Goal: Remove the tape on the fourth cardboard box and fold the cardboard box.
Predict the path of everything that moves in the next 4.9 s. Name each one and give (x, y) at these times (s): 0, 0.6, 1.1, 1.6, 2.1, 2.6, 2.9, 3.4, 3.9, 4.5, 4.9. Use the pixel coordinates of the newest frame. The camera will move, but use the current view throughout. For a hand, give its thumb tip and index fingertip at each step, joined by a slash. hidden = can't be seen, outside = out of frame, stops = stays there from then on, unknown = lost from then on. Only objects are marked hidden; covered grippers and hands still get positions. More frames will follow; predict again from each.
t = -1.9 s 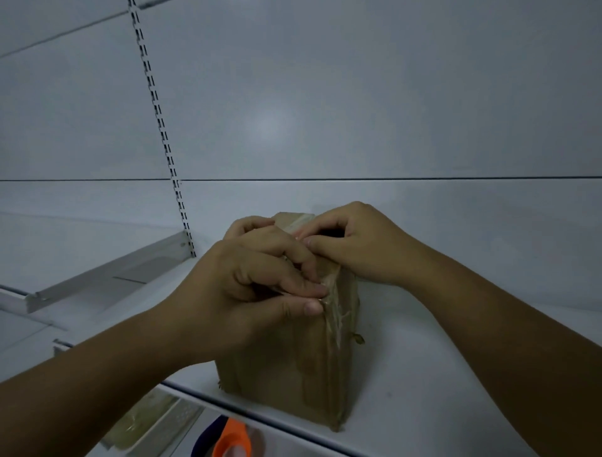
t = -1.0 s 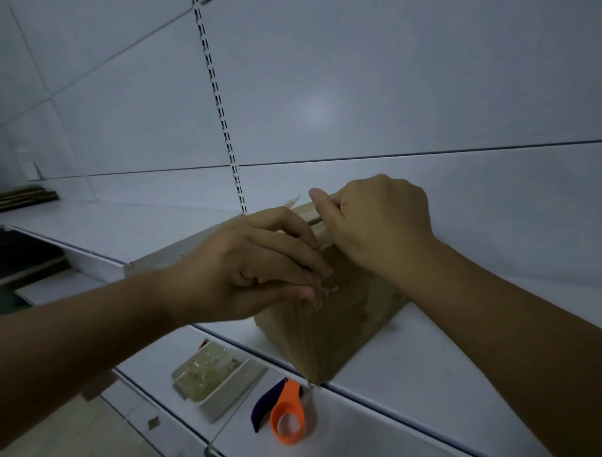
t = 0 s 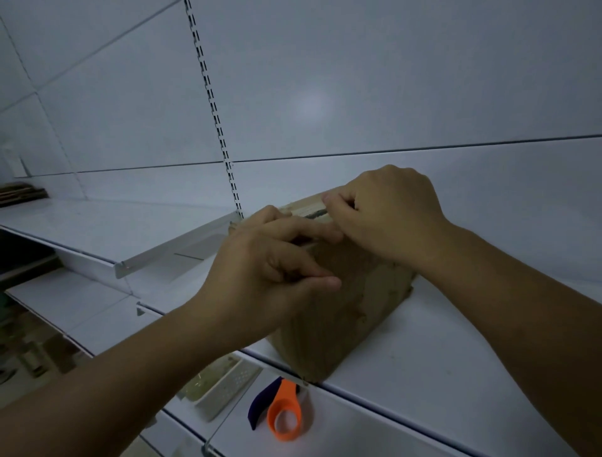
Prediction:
brown cardboard box: (329, 287) (321, 285) (300, 281) (297, 268) (306, 272) (384, 242) stops
strip of clear packing tape: (296, 236) (253, 206) (260, 186) (396, 136) outside outside outside hidden hidden hidden hidden
left hand: (348, 285)/(343, 284) (214, 130)/(227, 136) (264, 116)/(280, 147) (279, 240)/(316, 208) (356, 193)/(332, 208) outside outside outside unknown
right hand: (323, 186)/(358, 224) (314, 218)/(337, 226) (238, 215)/(250, 218) (391, 124)/(373, 130) outside/(594, 193) outside outside unknown

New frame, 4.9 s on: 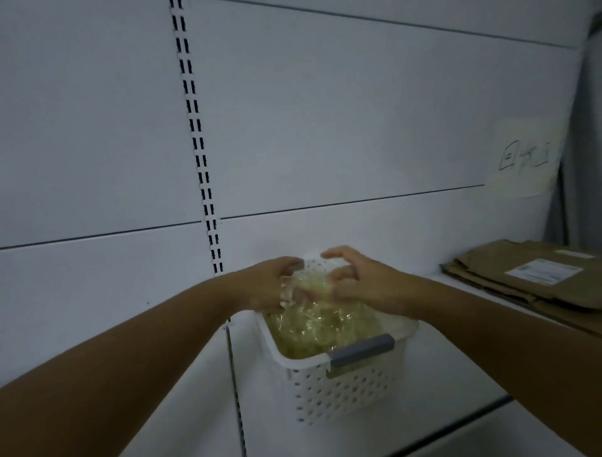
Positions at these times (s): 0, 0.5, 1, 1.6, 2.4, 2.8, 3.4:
left hand: (315, 298)/(309, 260) (229, 225)/(228, 221) outside unknown
right hand: (322, 294)/(315, 269) (258, 248)/(254, 209) outside outside unknown

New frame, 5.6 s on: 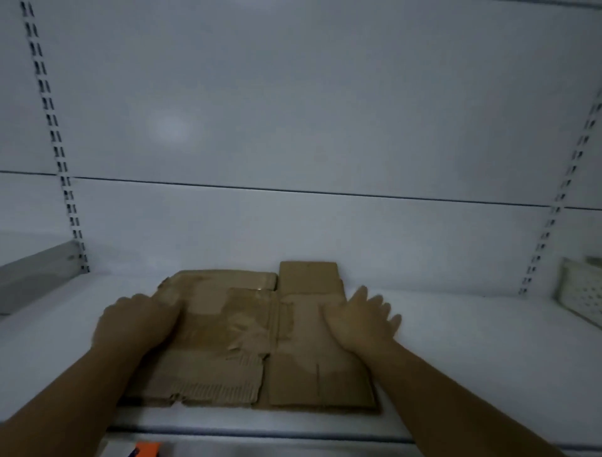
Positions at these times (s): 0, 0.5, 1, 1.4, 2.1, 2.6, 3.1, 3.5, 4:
brown cardboard box: (259, 337) (284, 302) outside hidden outside outside outside outside outside
left hand: (173, 290)/(148, 311) (191, 293)/(173, 304) outside outside outside outside outside outside outside

